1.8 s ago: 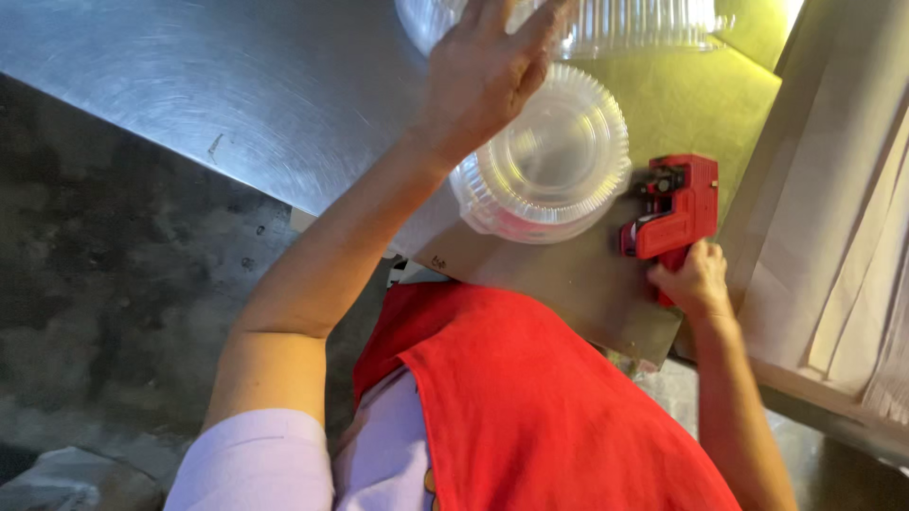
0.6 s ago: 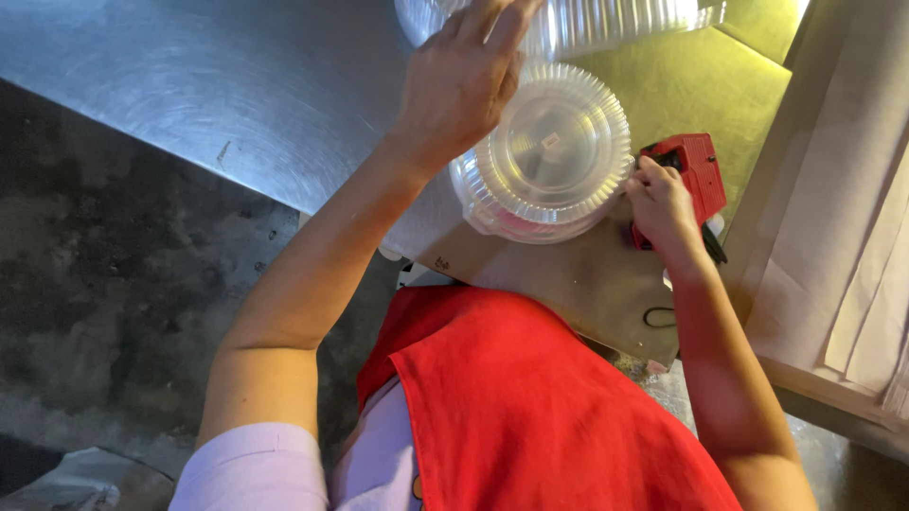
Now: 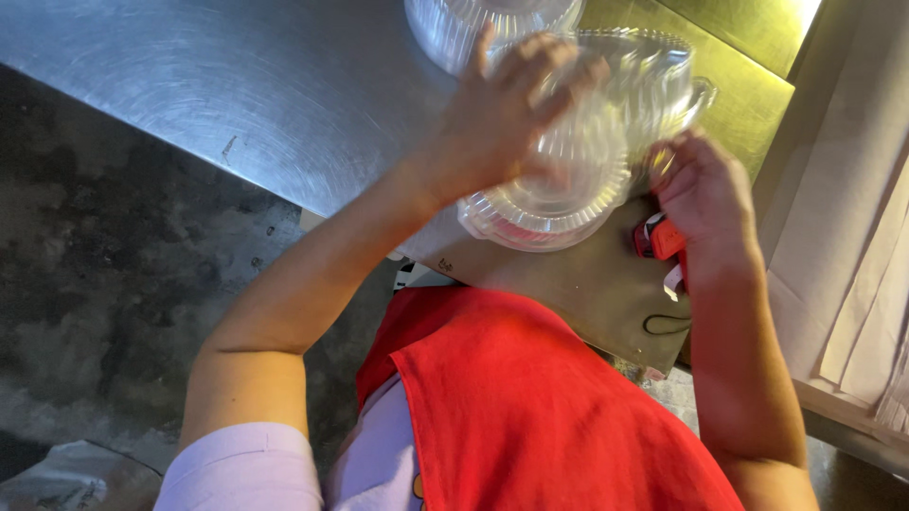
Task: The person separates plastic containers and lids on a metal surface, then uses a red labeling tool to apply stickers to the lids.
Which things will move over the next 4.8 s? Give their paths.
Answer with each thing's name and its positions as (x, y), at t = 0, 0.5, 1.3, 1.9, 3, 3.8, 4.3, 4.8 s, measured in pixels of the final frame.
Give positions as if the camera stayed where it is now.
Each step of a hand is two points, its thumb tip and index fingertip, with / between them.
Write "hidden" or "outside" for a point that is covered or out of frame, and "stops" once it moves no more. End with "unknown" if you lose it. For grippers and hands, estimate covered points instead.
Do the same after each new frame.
red labeling gun: (665, 237) (690, 203) (686, 202) (687, 225) stops
nested clear plastic clamshell containers: (596, 106) (596, 50) (591, 52) (596, 53) (623, 112) (655, 118) (652, 105) (654, 99)
left hand: (558, 175)/(601, 63) (580, 102)/(615, 34) (579, 100)/(614, 30) (582, 102)/(619, 36) (591, 179)/(637, 114) (624, 148)/(663, 127) (633, 177)/(658, 118) (626, 173)/(654, 111)
right hand: (694, 128)/(684, 135) (681, 260)/(713, 230) (677, 253)/(711, 225) (627, 192)/(633, 177) (678, 149)/(672, 117) (667, 164)/(664, 132) (648, 161)/(645, 129) (648, 160)/(634, 125)

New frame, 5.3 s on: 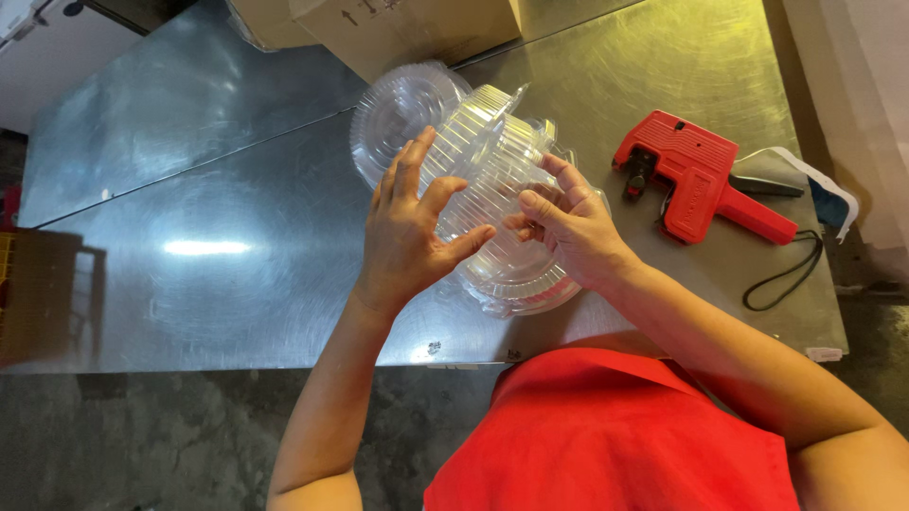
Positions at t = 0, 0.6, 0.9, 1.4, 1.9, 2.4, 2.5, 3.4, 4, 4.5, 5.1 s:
nested clear plastic clamshell containers: (483, 163) (497, 172) (494, 170) (503, 171) (493, 169) (499, 165) (500, 165) (496, 170) (489, 178) (495, 170) (508, 175)
left hand: (492, 234)/(461, 188) (498, 230)/(490, 188) (489, 209)/(468, 163) (511, 227)/(499, 163) (478, 205)/(490, 174) (480, 204)/(488, 169) (484, 202)/(493, 168) (475, 194)/(479, 168) (478, 194)/(473, 170) (486, 201)/(486, 164) (524, 247)/(509, 195)
right hand: (534, 195)/(535, 158) (536, 203)/(546, 165) (538, 209)/(544, 171) (532, 213)/(542, 171) (537, 211)/(544, 168) (542, 212)/(548, 180) (541, 205)/(542, 195) (552, 217)/(551, 219) (592, 235)/(590, 234) (572, 232)/(579, 179) (562, 210)/(589, 137)

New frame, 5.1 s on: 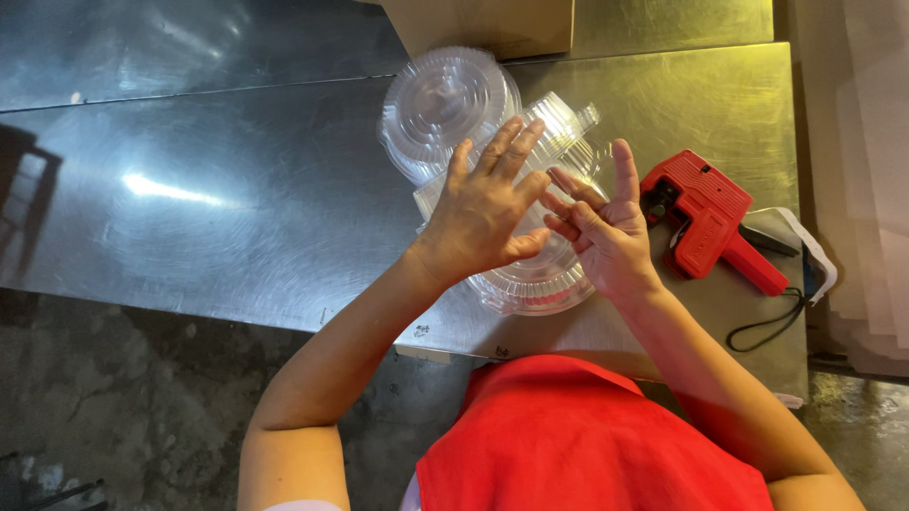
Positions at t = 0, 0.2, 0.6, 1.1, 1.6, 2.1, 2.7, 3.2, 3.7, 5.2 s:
red labeling gun: (709, 212) (709, 212) (709, 212) (709, 212) (800, 170) (666, 243) (762, 193) (762, 193) (762, 193) (690, 186)
nested clear plastic clamshell containers: (533, 163) (531, 159) (485, 96) (393, 162) (333, 205) (321, 220) stops
nested clear plastic clamshell containers: hidden hidden (527, 210) (527, 210) (527, 210) (527, 210) (527, 210) (545, 205) (469, 161) (429, 138)
left hand: (541, 236)/(542, 182) (530, 227)/(553, 171) (431, 87)/(451, 31) (327, 193)/(328, 173) (388, 298)/(377, 261) (508, 231)/(489, 190) (535, 242)/(507, 183) (538, 251)/(502, 189) (562, 214)/(591, 181) (557, 194)/(564, 147)
right hand: (582, 209)/(622, 146) (584, 198)/(626, 142) (495, 258)/(502, 199) (659, 200)/(674, 177) (815, 222)/(857, 180) (697, 291)/(698, 239) (663, 230)/(663, 228) (667, 222)/(670, 215) (769, 227)/(794, 176) (700, 251)/(696, 221)

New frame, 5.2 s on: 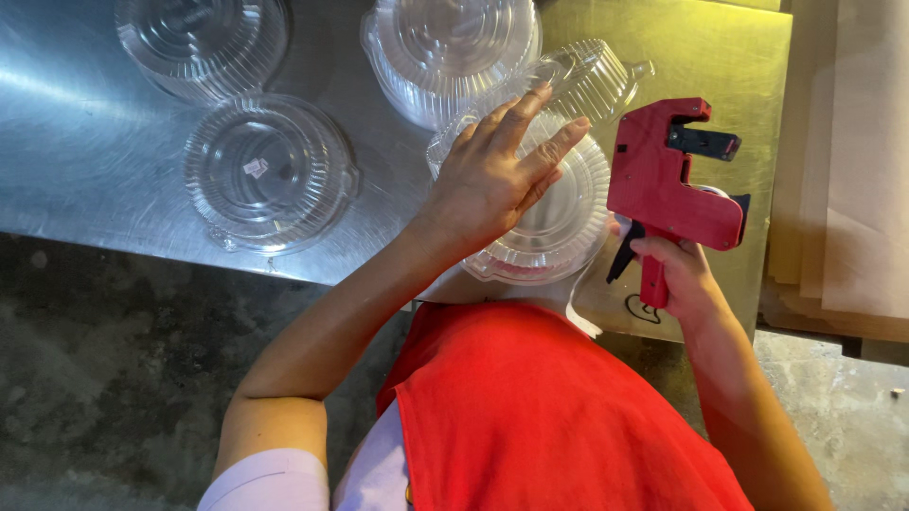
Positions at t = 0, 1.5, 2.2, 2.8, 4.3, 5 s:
red labeling gun: (668, 192) (684, 164) stops
nested clear plastic clamshell containers: (554, 102) (567, 105) (556, 109) (549, 111) (543, 117) (586, 129)
left hand: (561, 177)/(589, 129) (557, 184)/(589, 138) (557, 187)/(587, 142) (558, 189)/(589, 141) (560, 195)/(590, 149) (571, 234)/(599, 195)
right hand: (642, 247)/(641, 218) (606, 211)/(615, 188) (603, 210)/(613, 194) (604, 210)/(617, 196) (617, 202)/(620, 202) (676, 140)/(665, 144)

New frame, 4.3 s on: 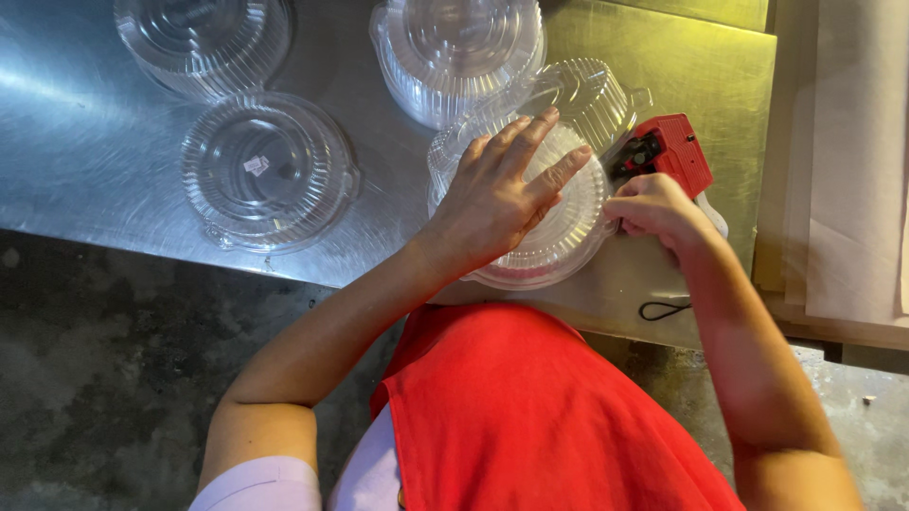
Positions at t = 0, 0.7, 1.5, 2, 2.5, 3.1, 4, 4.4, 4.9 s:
red labeling gun: (676, 160) (676, 160) (598, 239) (701, 209) (754, 214) stops
nested clear plastic clamshell containers: (554, 116) (560, 136) (553, 90) (552, 100) (553, 101) (546, 128) (552, 120) (554, 134) (553, 128)
left hand: (560, 198)/(590, 153) (570, 237)/(598, 199) (551, 152)/(581, 108) (543, 158)/(576, 119) (535, 171)/(573, 125) (552, 187)/(581, 146) (565, 191)/(578, 134) (571, 201)/(581, 160) (571, 192)/(580, 151)
right hand: (610, 209)/(613, 209) (668, 150)/(658, 153) (616, 286)/(629, 288) (688, 259)/(733, 220) (598, 216)/(608, 202) (647, 165)/(628, 162) (634, 139)/(634, 107) (620, 141)/(606, 119) (634, 152)/(616, 125)

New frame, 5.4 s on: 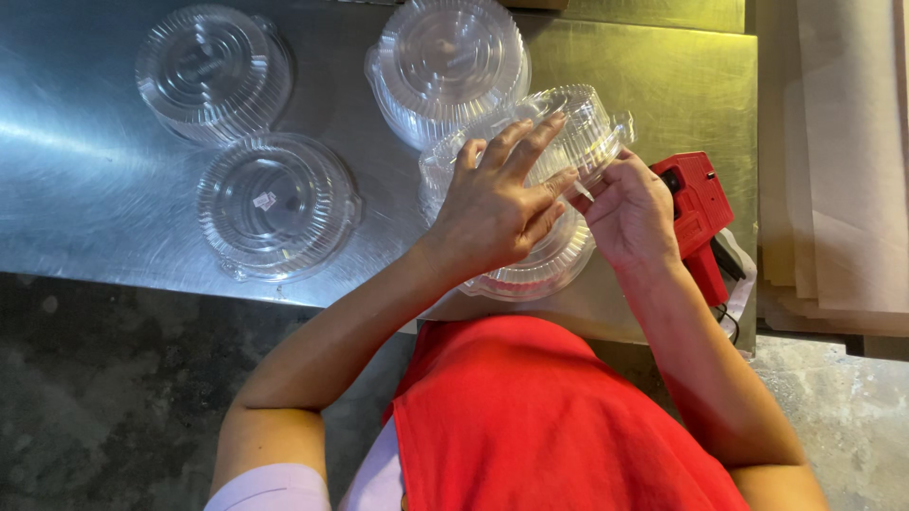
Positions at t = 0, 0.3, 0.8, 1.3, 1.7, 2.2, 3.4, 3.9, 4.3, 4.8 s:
red labeling gun: (695, 210) (695, 210) (692, 197) (616, 237) (686, 201) stops
nested clear plastic clamshell containers: (537, 148) (537, 146) (518, 97) (522, 97) (520, 105) (521, 108) (531, 94) outside (335, 75) (252, 160)
left hand: (559, 215)/(567, 185) (561, 205)/(565, 165) (540, 146)/(546, 103) (541, 149)/(551, 108) (542, 156)/(548, 113) (540, 161)/(546, 118) (497, 136)/(546, 84) outside (166, 65)/(159, 2) (252, 235)/(249, 211)
right hand: (611, 167)/(601, 146) (600, 171)/(599, 157) (683, 247)/(721, 218) (634, 284)/(640, 220) (684, 249)/(722, 211) (596, 220)/(602, 195) (580, 142)/(577, 127) (481, 197)/(496, 144) stops

